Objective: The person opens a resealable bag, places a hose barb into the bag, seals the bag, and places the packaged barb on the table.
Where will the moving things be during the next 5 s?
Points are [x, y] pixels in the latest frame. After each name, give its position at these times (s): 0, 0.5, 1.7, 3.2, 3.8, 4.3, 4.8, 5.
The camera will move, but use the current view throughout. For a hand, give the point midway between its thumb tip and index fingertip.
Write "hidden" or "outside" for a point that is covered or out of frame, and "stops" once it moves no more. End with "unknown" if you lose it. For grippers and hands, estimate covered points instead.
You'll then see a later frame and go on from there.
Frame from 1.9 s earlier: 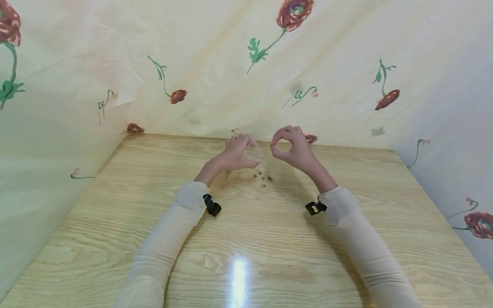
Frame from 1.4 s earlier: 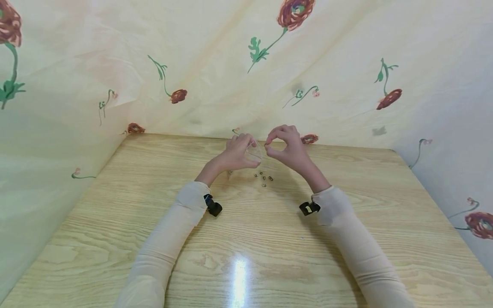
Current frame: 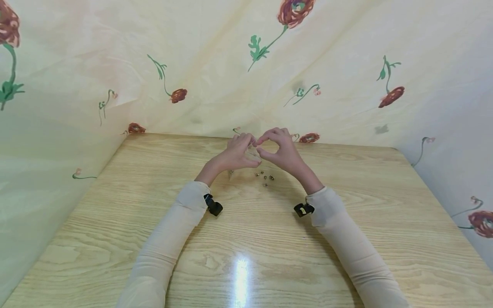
right hand: [266, 147] [270, 143] [276, 141] [278, 171] [276, 179] [275, 182] stops

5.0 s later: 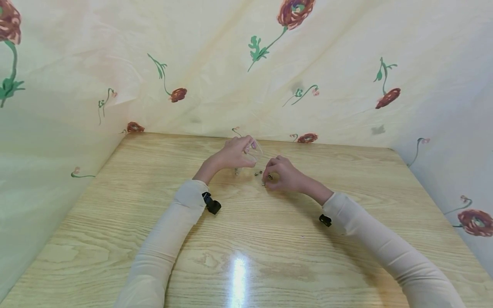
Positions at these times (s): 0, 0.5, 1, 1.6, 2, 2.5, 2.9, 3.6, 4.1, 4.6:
small metal hose barb: [263, 184] [263, 184] [263, 185] [263, 186] [263, 185] [263, 185] [263, 185] [265, 182] [267, 177] [269, 169]
right hand: [273, 184] [273, 186] [273, 186] [273, 186] [273, 186] [273, 187] [273, 187] [274, 183] [277, 178] [278, 170]

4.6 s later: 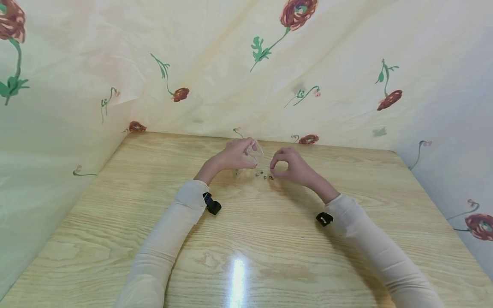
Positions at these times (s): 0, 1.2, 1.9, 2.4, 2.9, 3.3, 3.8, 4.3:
small metal hose barb: [270, 169] [269, 145] [265, 144] [262, 148] [259, 150] [258, 151] [257, 150] hidden
right hand: [279, 171] [278, 147] [275, 146] [272, 150] [270, 150] stops

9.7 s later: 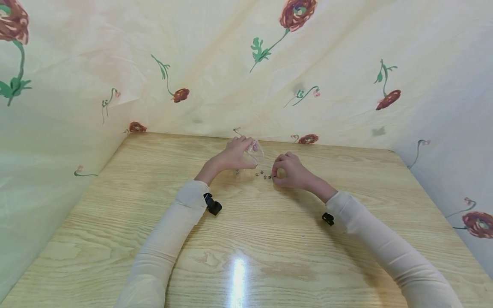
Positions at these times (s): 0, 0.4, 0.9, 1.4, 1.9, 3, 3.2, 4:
small metal hose barb: [273, 178] [273, 178] [274, 176] [275, 173] [273, 169] [270, 157] [269, 155] [264, 149]
right hand: [283, 178] [284, 177] [285, 176] [285, 174] [283, 170] [279, 157] [278, 155] [274, 150]

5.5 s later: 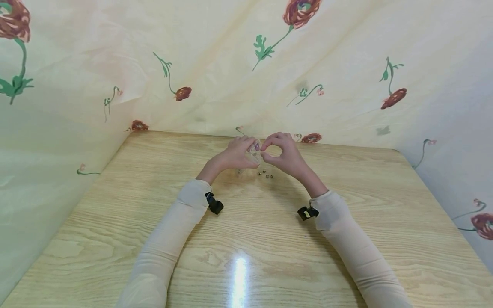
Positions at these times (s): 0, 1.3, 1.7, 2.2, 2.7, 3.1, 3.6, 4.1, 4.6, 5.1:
right hand: [270, 153] [277, 152] [281, 156] [281, 166] [281, 171] [281, 174] [281, 175] [280, 176] stops

